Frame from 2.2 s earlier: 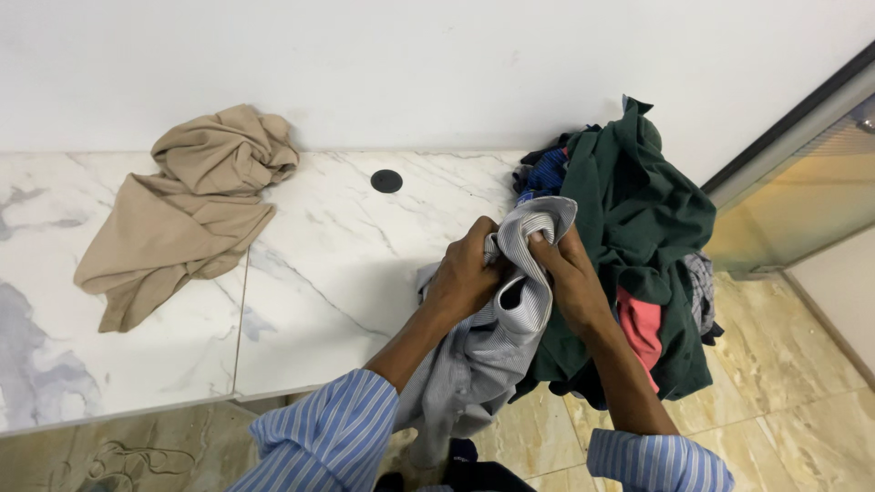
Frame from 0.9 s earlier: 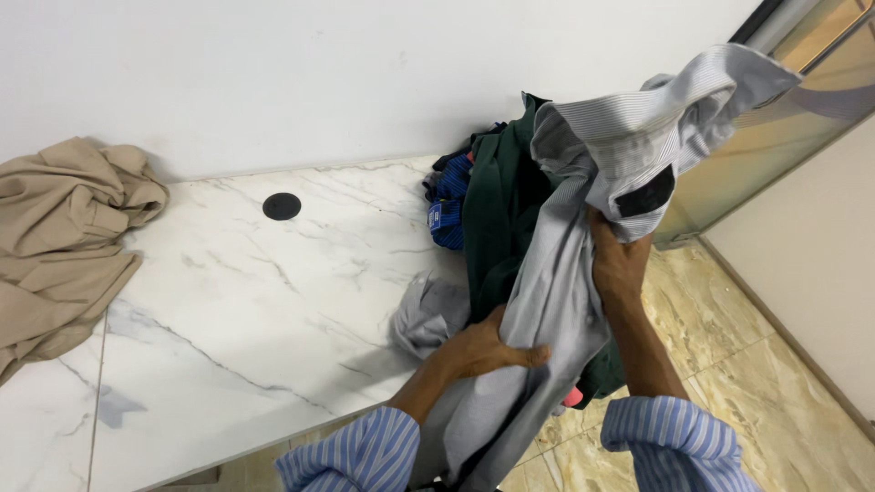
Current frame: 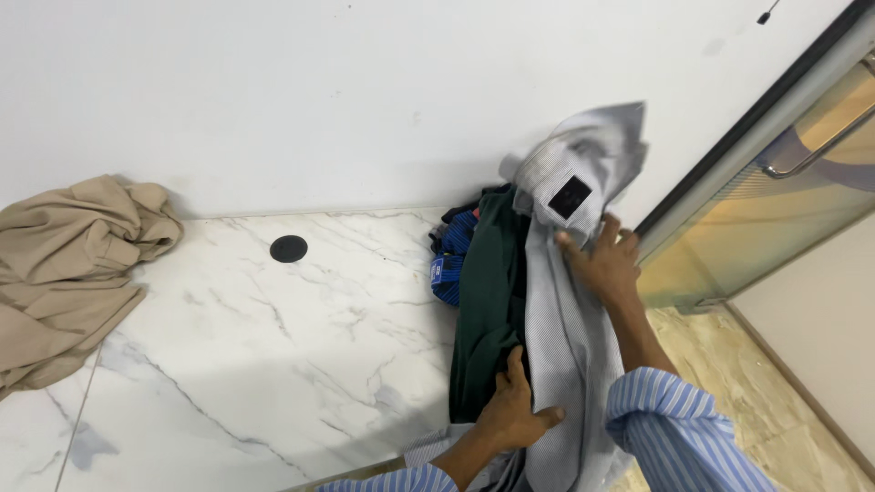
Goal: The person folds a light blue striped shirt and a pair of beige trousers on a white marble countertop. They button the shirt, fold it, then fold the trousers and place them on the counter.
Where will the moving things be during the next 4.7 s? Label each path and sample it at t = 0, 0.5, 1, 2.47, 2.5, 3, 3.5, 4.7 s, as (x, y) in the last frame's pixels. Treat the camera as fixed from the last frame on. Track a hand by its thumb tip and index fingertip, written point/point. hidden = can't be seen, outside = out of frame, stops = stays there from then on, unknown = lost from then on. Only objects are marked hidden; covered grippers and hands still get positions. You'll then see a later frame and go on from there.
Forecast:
beige trousers: (71, 273) (71, 273) (71, 273) (71, 273) (71, 273) (71, 273) (71, 273) (129, 365)
left hand: (564, 416)/(514, 348) (551, 420)/(513, 360) (504, 422)/(500, 380) (169, 465)/(107, 435) (164, 465)/(101, 435) (96, 474)/(5, 433) (90, 475)/(15, 419) outside
right hand: (563, 241)/(609, 215) (525, 270)/(547, 239) (513, 278)/(539, 249) (216, 426)/(219, 390) (209, 427)/(212, 391) (105, 415)/(107, 381) (56, 390)/(14, 350) (56, 330)/(95, 316)

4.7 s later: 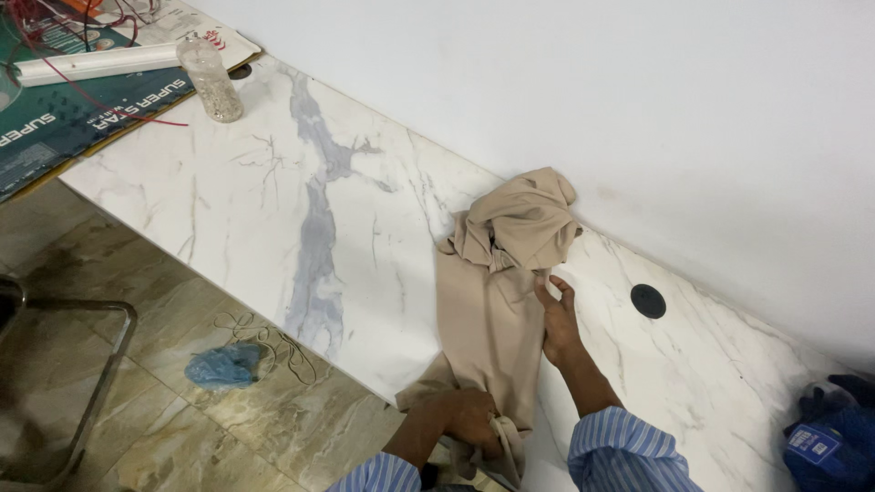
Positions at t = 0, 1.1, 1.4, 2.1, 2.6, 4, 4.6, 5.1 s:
beige trousers: (495, 307) (496, 341) (489, 378) outside outside outside outside outside
left hand: (491, 455)/(492, 438) (485, 352)/(498, 306) (555, 409)/(558, 357) (671, 447)/(679, 426) (652, 440)/(678, 418) outside/(727, 456) outside outside
right hand: (538, 280)/(546, 279) (580, 393)/(575, 348) (591, 451)/(570, 411) outside outside outside outside outside

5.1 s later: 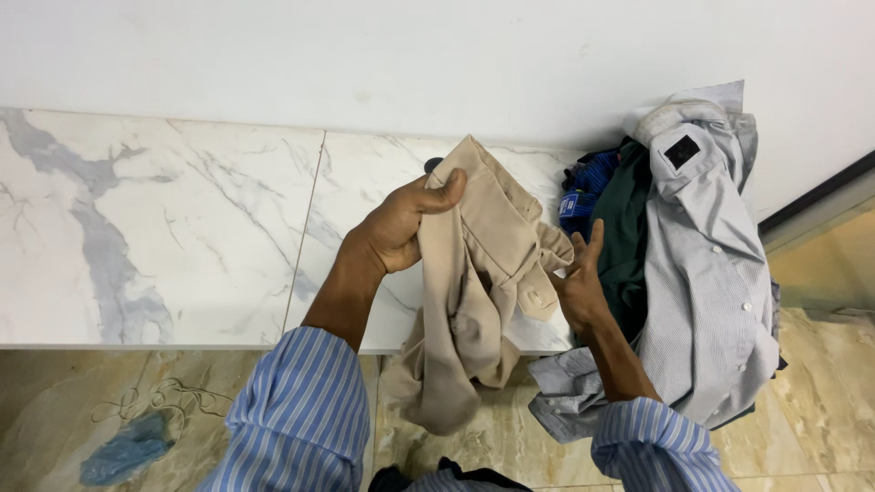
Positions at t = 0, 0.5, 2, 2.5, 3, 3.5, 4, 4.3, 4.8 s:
beige trousers: (472, 280) (463, 288) (486, 301) (483, 286) (476, 269) (473, 272) (461, 248) (448, 263) (437, 258)
left hand: (459, 176)/(474, 182) (403, 164)/(392, 149) (412, 201)/(410, 191) (419, 177)/(393, 167) (413, 145)/(387, 123) (412, 147)/(386, 118) (380, 140)/(369, 112) (391, 191)/(391, 165) (435, 219)/(423, 198)
right hand: (537, 275)/(589, 222) (569, 246)/(575, 236) (614, 242)/(628, 233) (616, 245)/(645, 234) (637, 224)/(635, 217) (629, 209)/(633, 205) (572, 183)/(582, 185) (534, 203)/(547, 193) (473, 226)/(477, 221)

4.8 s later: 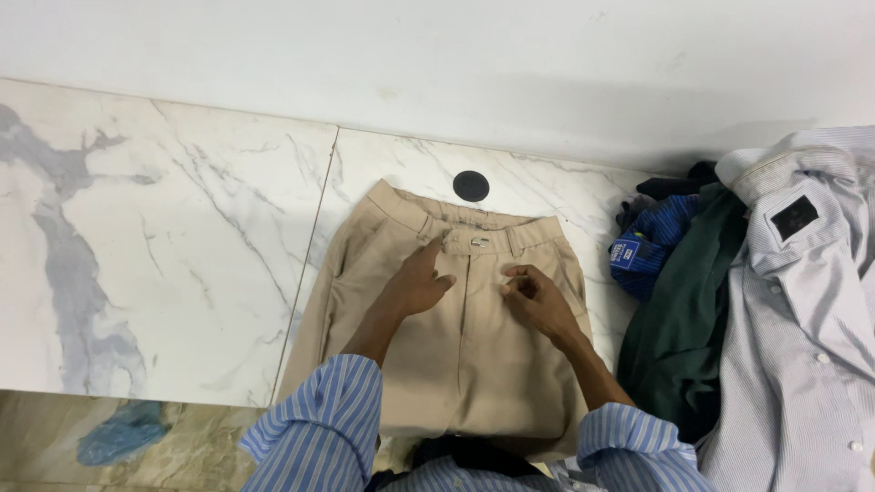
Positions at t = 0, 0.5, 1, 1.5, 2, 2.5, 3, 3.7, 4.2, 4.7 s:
beige trousers: (451, 328) (456, 321) (456, 328) (455, 330) (451, 324) (452, 330) (463, 326) (464, 324) (458, 328) (461, 302)
left hand: (453, 278)/(439, 242) (462, 253)/(449, 235) (495, 291)/(490, 282) (484, 270)/(485, 248) (488, 265)/(480, 262) (456, 232)/(456, 232) (417, 179)/(419, 184) (388, 238)/(366, 209) (341, 271)/(326, 281) (330, 166)/(317, 172)
right hand: (503, 289)/(507, 277) (495, 294)/(498, 285) (510, 263)/(503, 268) (500, 272)/(490, 269) (488, 275)/(480, 278) (525, 264)/(508, 275) (595, 270)/(578, 269) (579, 286)/(596, 276) (570, 297)/(580, 313) (612, 235)/(611, 237)

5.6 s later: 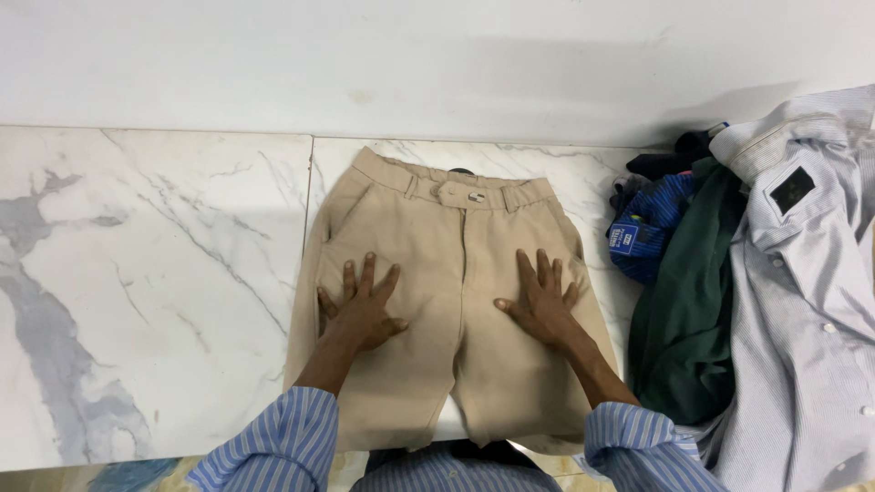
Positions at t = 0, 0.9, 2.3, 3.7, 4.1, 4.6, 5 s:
beige trousers: (454, 301) (448, 348) (444, 357) (438, 357) (439, 352) (437, 357) (435, 359)
left hand: (406, 326)/(395, 268) (414, 378)/(394, 374) (390, 362)/(436, 316) (420, 377)/(438, 315) (422, 373)/(440, 312) (424, 375)/(438, 314) (445, 358)/(443, 308)
right hand: (498, 302)/(523, 254) (503, 382)/(517, 325) (504, 321)/(504, 311) (457, 284)/(454, 269) (455, 282)/(458, 277) (450, 279)/(453, 274) (474, 318)/(468, 293)

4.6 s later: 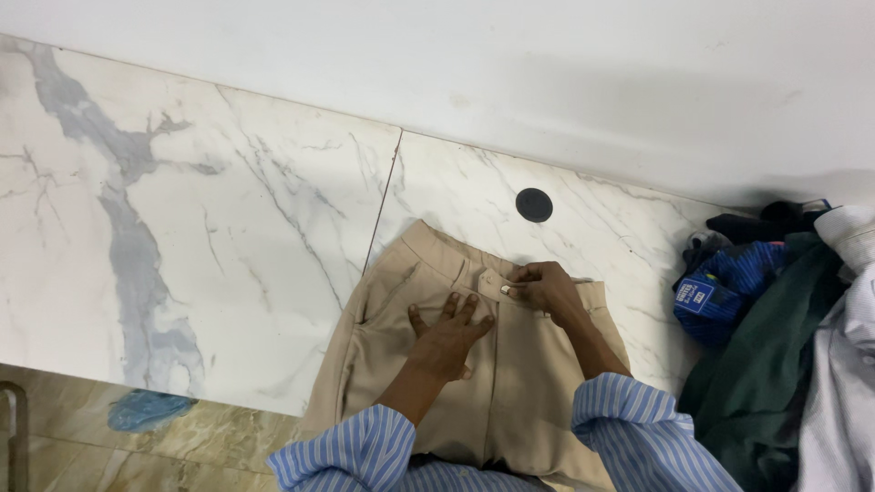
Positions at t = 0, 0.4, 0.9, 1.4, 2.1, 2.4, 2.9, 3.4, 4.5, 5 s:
left hand: (465, 377)/(492, 320) (494, 367)/(501, 317) (490, 360)/(495, 314) (484, 383)/(512, 374) (489, 402)/(490, 397) (499, 402)/(496, 385) (493, 398)/(494, 391) (495, 388)/(502, 370) (498, 320)/(501, 310) (497, 331)/(500, 283)
right hand: (510, 288)/(512, 284) (529, 334)/(529, 308) (572, 384)/(561, 363) (531, 398)/(562, 373) (492, 422)/(524, 376) (498, 414)/(540, 364) (488, 417)/(505, 424) (492, 413)/(497, 414) (478, 430)/(496, 431) (536, 365)/(534, 354)

